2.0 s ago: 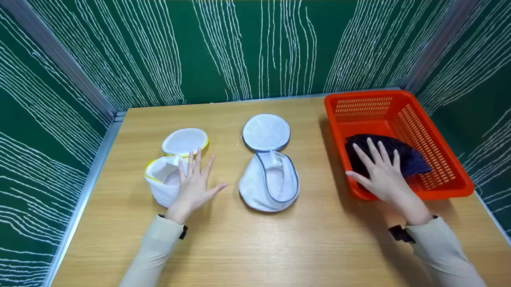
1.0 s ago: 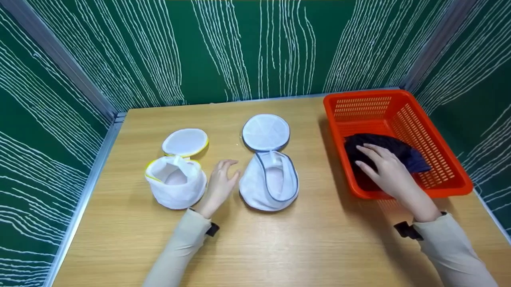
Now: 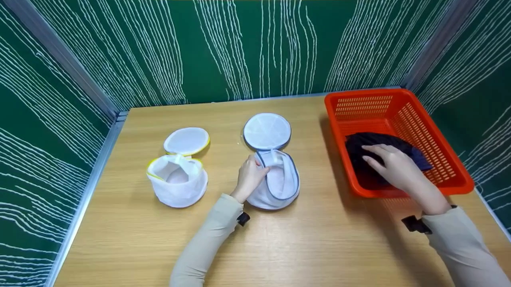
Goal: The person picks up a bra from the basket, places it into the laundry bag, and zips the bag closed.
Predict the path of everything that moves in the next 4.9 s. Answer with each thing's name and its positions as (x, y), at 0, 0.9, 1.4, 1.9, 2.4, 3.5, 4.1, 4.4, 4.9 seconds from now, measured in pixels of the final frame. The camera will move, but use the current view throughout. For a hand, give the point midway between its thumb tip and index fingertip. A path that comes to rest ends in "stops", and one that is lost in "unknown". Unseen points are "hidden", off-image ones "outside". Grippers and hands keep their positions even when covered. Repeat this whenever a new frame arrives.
black lace bra: (378, 150) (378, 150) (378, 150) (378, 150) (373, 150) (369, 145) (371, 130) (371, 119) (362, 110)
left hand: (275, 165) (269, 169) stops
right hand: (372, 151) (377, 141) (379, 137) (371, 150) (372, 160) (383, 143) (391, 129) (392, 121) (385, 113)

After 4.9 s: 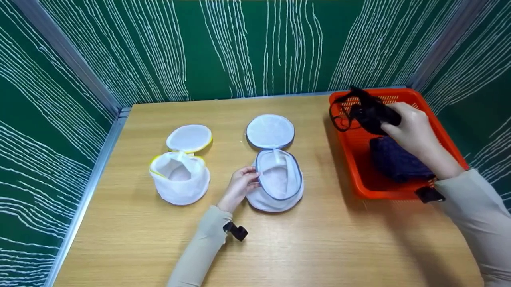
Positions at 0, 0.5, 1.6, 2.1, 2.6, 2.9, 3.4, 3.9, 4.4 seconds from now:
black lace bra: (370, 112) (343, 120) (296, 143) (289, 152) (287, 159) (286, 160) (286, 160) (286, 163) (280, 167)
right hand: (392, 114) (368, 123) (321, 149) (311, 155) (308, 161) (308, 164) (310, 167) (311, 169) (304, 172)

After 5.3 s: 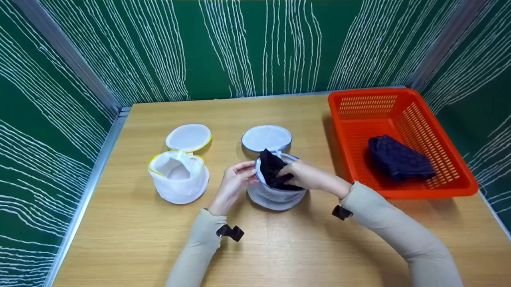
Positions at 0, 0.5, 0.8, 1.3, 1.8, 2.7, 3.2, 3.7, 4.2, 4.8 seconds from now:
right hand: (291, 180) (289, 182) (291, 182) (291, 183) (288, 184) (273, 151) (269, 158) (278, 170) (280, 177) (281, 172)

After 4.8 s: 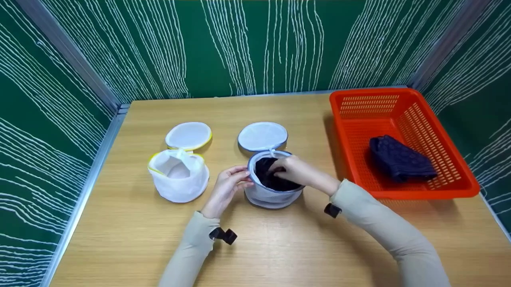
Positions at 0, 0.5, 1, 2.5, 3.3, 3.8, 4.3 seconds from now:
black lace bra: (273, 175) (279, 174) (279, 174) (276, 179) (282, 188) stops
left hand: (260, 169) (254, 161) (256, 153) (251, 163) (256, 162) (257, 153) (259, 147)
right hand: (282, 172) (292, 151) (302, 149) (314, 155) (310, 160) (312, 146) (309, 146)

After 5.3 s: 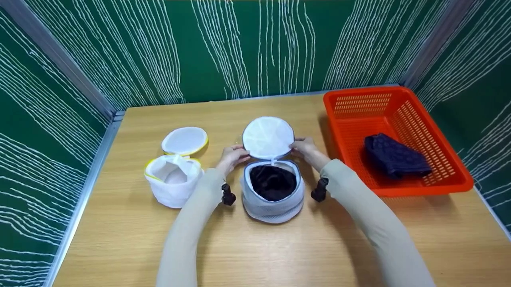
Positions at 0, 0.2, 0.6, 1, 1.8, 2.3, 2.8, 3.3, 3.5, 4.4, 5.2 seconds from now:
white mesh laundry bag with gray-blue trim: (273, 190) (273, 190) (273, 189) (274, 189) (273, 188) (273, 189) (274, 189) (274, 189) (274, 190) (276, 192) (277, 204)
left hand: (258, 149) (256, 145) (256, 143) (256, 143) (255, 152) (254, 158) (254, 164) (253, 164) (255, 161) (263, 170) (266, 183)
right hand: (301, 143) (301, 138) (303, 133) (305, 131) (311, 143) (308, 155) (308, 162) (311, 159) (309, 158) (304, 166) (302, 179)

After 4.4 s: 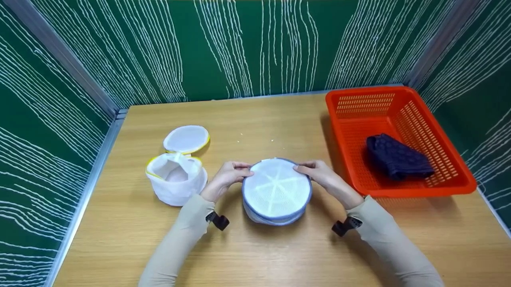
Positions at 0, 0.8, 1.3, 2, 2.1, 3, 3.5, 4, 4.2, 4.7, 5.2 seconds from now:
white mesh laundry bag with gray-blue trim: (276, 191) (277, 204) (278, 208) (280, 210) (280, 211) (281, 213) (280, 213) (279, 213) (278, 213) (272, 217) (271, 219)
left hand: (264, 169) (266, 182) (275, 181) (280, 187) (281, 188) (283, 192) (280, 192) (277, 192) (274, 192) (261, 192) (261, 189)
right hand: (305, 166) (303, 179) (303, 184) (307, 185) (306, 178) (293, 181) (298, 184) (298, 182) (302, 182) (312, 186) (309, 184)

